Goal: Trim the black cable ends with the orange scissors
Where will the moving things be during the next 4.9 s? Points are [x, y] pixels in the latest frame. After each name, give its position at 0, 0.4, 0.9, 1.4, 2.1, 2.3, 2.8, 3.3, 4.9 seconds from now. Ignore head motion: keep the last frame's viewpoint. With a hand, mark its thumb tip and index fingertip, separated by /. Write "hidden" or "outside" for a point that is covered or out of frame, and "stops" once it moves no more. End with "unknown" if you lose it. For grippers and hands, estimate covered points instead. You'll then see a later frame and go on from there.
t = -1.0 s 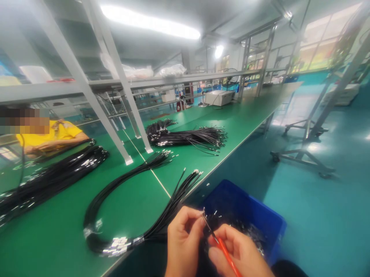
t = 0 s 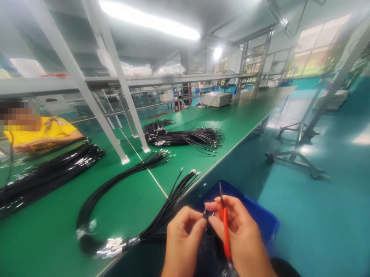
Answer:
orange-handled scissors: [225, 225] [219, 221] [220, 242] [212, 242] [215, 220] [214, 226] [226, 226] [221, 239] hidden
black cable: [206, 215] [205, 219] [192, 212] [197, 216] [205, 221] [202, 219] [202, 217] [199, 215] [207, 218]
left hand: [204, 218]/[205, 225] [204, 220]/[204, 226] [196, 214]/[195, 218] [198, 217]/[199, 221] [204, 220]/[205, 229] [205, 219]/[204, 230] [203, 220]/[200, 225] [200, 218]/[198, 225] [205, 221]/[204, 228]
right hand: [210, 215]/[216, 204] [207, 208]/[212, 202] [200, 242]/[204, 239] [194, 243]/[199, 239] [205, 211]/[210, 202] [203, 215]/[209, 205] [210, 221]/[211, 211] [217, 233]/[206, 233] unknown

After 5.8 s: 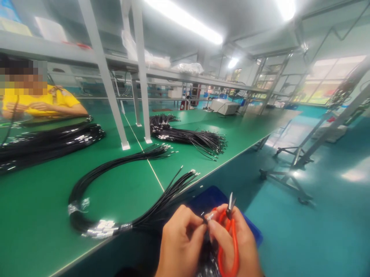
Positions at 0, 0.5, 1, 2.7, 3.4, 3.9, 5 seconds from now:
orange-handled scissors: [228, 232] [221, 237] [221, 243] [257, 221] [232, 221] [231, 222] [224, 217]
black cable: [205, 220] [204, 218] [196, 211] hidden hidden hidden hidden
black cable: hidden hidden hidden [175, 203] [209, 218] [208, 220] [206, 209]
left hand: [202, 222]/[202, 234] [199, 220]/[199, 231] [195, 216]/[191, 219] [194, 208]/[191, 200] [205, 222]/[207, 227] [208, 223]/[206, 231] [194, 206]/[201, 203]
right hand: [208, 215]/[216, 212] [205, 218]/[214, 214] [213, 259]/[207, 249] [233, 205]/[238, 200] [217, 202]/[223, 201] [215, 208]/[219, 207] [210, 205]/[212, 206]

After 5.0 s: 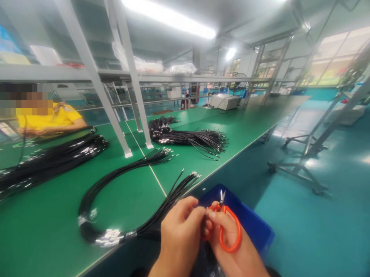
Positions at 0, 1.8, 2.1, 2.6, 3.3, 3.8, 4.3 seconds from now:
orange-handled scissors: [224, 222] [210, 242] [208, 239] [216, 243] [213, 243] [219, 222] [215, 229]
black cable: [206, 213] [192, 209] [195, 212] [196, 213] [199, 215] stops
left hand: [195, 211]/[202, 208] [196, 213]/[194, 215] [198, 216]/[196, 220] [198, 216]/[197, 219] [199, 219]/[198, 221] [201, 220]/[200, 227] [204, 222]/[197, 230]
right hand: [209, 210]/[212, 210] [192, 239]/[192, 236] [187, 233]/[193, 231] [194, 238]/[201, 237] [194, 236]/[201, 238] [206, 211]/[212, 204] [200, 216]/[208, 208]

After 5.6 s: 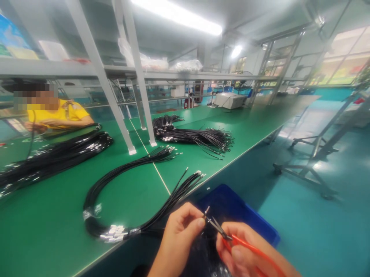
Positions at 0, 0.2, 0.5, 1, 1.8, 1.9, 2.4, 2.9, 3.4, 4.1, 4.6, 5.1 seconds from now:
orange-handled scissors: [234, 243] [231, 242] [232, 240] [233, 244] [264, 229] [264, 228] [253, 227] [243, 230] [246, 231] [236, 229] stops
black cable: [205, 215] [205, 216] [206, 217] [200, 214] [209, 228] hidden hidden hidden hidden hidden hidden hidden
black cable: hidden hidden hidden hidden hidden hidden [167, 200] [222, 213] [218, 219] [214, 219] [211, 216] [211, 219]
left hand: [205, 218]/[203, 226] [206, 220]/[202, 226] [207, 223]/[203, 229] [202, 217]/[200, 223] [213, 230]/[210, 226] [206, 238]/[201, 234] [161, 203]/[164, 208] [214, 213]/[222, 215] [213, 222]/[216, 232] [213, 210]/[214, 219] [207, 210]/[209, 207] [210, 220]/[212, 224]
right hand: [234, 249]/[219, 245] [226, 246]/[216, 245] [224, 238]/[215, 240] [221, 249]/[218, 242] [241, 206]/[242, 201] [242, 206]/[242, 200] [235, 205]/[235, 202] [226, 212]/[231, 205] [229, 211]/[234, 206] [221, 216]/[223, 211] [222, 215]/[221, 209] [221, 213]/[219, 211]

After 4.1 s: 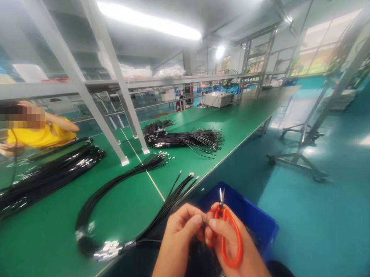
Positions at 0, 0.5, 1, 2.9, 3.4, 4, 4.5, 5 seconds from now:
orange-handled scissors: [225, 227] [225, 226] [224, 226] hidden [213, 242] [223, 226] [215, 226] [224, 229]
black cable: [205, 220] [202, 218] [202, 220] [195, 215] [198, 217] [205, 216] [203, 218] [205, 223]
left hand: [203, 212]/[205, 220] [198, 212]/[200, 209] [202, 222]/[204, 226] [195, 217]/[197, 220] [196, 219]/[199, 224] [203, 221]/[204, 226] [204, 222]/[203, 230] [205, 224]/[204, 230]

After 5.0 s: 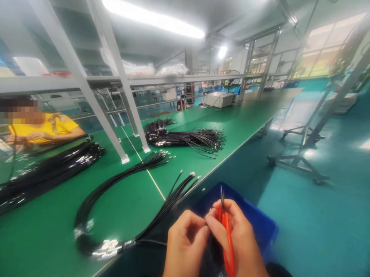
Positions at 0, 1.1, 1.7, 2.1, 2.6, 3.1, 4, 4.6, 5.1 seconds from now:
orange-handled scissors: [227, 230] hidden [221, 251] [250, 229] [249, 224] [249, 227] [237, 229] [227, 232] [231, 232]
black cable: [207, 224] [197, 218] [196, 217] [211, 223] hidden hidden hidden hidden hidden
black cable: hidden hidden hidden hidden [170, 195] [157, 197] [214, 222] [211, 218] [211, 219]
left hand: [206, 225]/[206, 231] [197, 222]/[194, 226] [197, 221]/[194, 224] [202, 225]/[206, 229] [168, 209]/[171, 211] [157, 202]/[158, 203] [217, 230]/[209, 234] [214, 221]/[210, 226] [211, 215]/[208, 223]

